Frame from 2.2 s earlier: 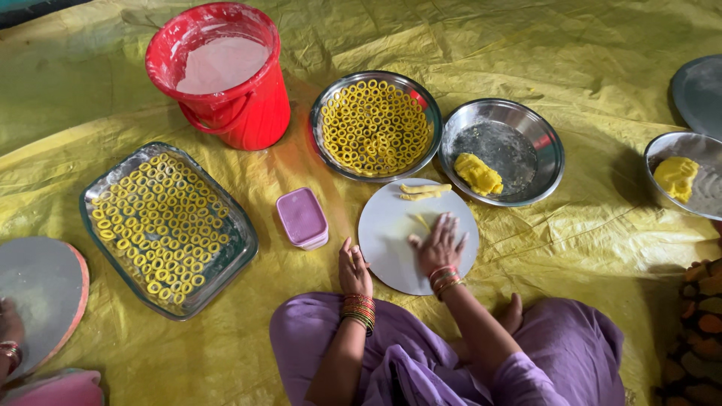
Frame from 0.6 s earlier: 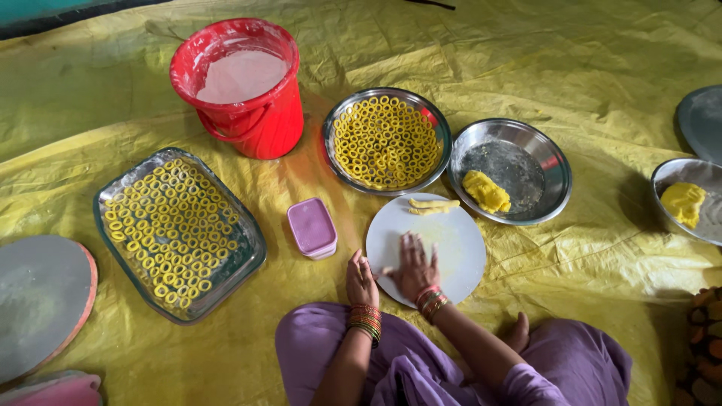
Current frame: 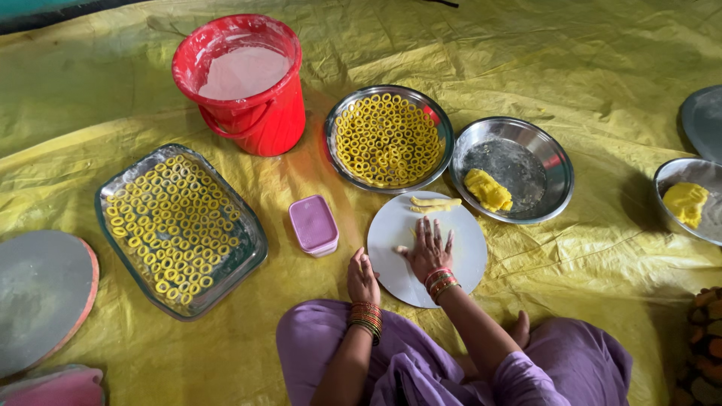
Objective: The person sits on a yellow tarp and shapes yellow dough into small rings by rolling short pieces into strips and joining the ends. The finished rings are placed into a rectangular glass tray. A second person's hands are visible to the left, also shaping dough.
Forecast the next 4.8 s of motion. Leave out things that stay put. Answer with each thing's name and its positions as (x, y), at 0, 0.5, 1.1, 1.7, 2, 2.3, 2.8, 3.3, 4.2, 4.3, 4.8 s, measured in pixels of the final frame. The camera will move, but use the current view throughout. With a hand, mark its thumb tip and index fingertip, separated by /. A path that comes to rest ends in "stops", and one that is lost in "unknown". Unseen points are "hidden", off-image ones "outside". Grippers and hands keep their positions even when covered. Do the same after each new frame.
right hand: (392, 250)/(417, 220) (383, 265)/(403, 230) (424, 284)/(448, 269) (423, 271)/(446, 246) (408, 277)/(436, 244) (405, 284)/(429, 247) (414, 278)/(441, 244) (406, 299)/(429, 259) (412, 295)/(437, 258) (417, 296)/(440, 261) (412, 309)/(430, 268)

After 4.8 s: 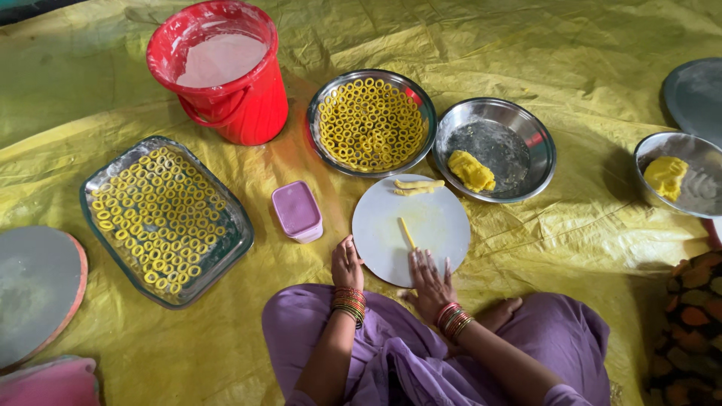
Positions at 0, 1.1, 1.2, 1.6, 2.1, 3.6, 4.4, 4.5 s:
thin yellow dough strip: (412, 244) (416, 246) (414, 244) (422, 244) (399, 252) (420, 234) (427, 240) (415, 237)
right hand: (399, 290)/(416, 251) (406, 284)/(428, 246) (406, 286)/(427, 250) (440, 231)/(474, 213) (378, 264)/(409, 233) (416, 231)/(430, 215) (392, 222)/(395, 216) (381, 224)/(382, 216)

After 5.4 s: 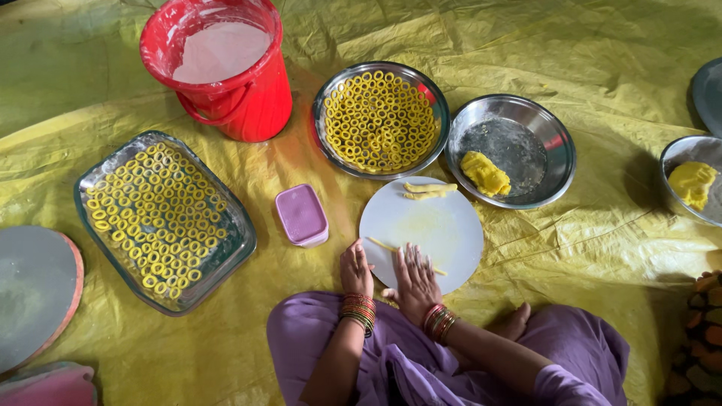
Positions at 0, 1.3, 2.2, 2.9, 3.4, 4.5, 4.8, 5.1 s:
thin yellow dough strip: (406, 256) (421, 245) (444, 227) (440, 229) (444, 226) (431, 241) (416, 256) (405, 266)
right hand: (382, 286)/(401, 244) (418, 263)/(451, 234) (458, 251)/(496, 227) (419, 244)/(458, 221) (428, 237)/(466, 215) (396, 246)/(432, 220) (389, 281)/(411, 244) (446, 277)/(473, 246)

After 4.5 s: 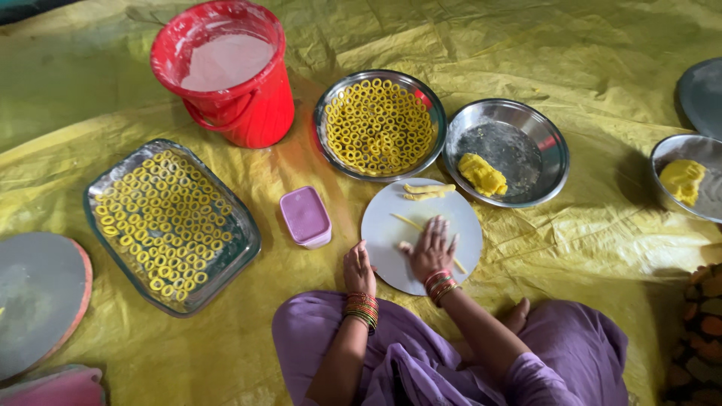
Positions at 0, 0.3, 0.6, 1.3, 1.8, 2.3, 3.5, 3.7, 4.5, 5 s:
thin yellow dough strip: (432, 238) (418, 253) (408, 263) (407, 261) (411, 266) (398, 264) (399, 257) stops
left hand: (360, 247)/(363, 240) (367, 249)/(363, 243) (371, 248)/(366, 236) (371, 233)/(376, 234) (390, 246)/(388, 245) (386, 258)/(384, 248) (378, 257)/(376, 248) (389, 265)/(388, 252) (393, 260)/(394, 262) (395, 257)/(397, 259)
right hand: (399, 243)/(432, 218) (392, 278)/(413, 241) (447, 272)/(473, 241) (447, 276)/(446, 262) (426, 275)/(427, 256) (397, 273)/(397, 257) (409, 265)/(411, 254) (411, 265)/(412, 254) (413, 265)/(415, 256) (410, 271)/(407, 258)

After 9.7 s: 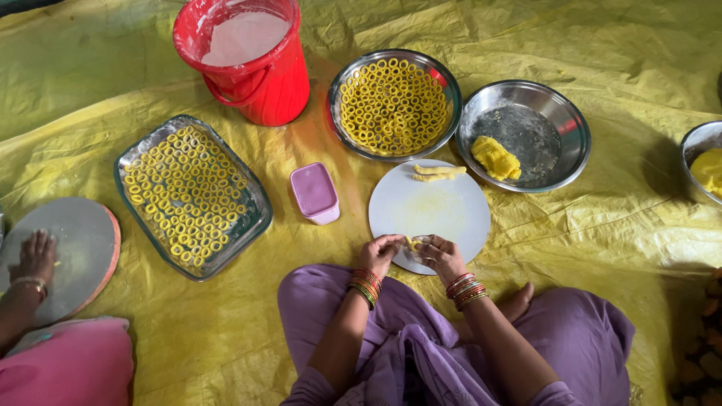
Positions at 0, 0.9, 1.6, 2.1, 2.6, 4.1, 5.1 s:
thin yellow dough strip: (411, 242) (425, 253) (424, 251) (416, 253) (417, 252) (432, 256) (419, 253)
left hand: (397, 247)/(402, 238) (402, 244)/(415, 230) (419, 256)/(417, 255) (405, 248)/(405, 246) (411, 252)/(413, 242) (419, 261)/(425, 254) (414, 254)/(417, 242)
right hand: (421, 245)/(417, 243) (434, 264)/(433, 252) (434, 262)/(434, 249) (423, 265)/(423, 262) (428, 258)/(424, 258) (432, 262)/(434, 251) (433, 257)/(425, 245)

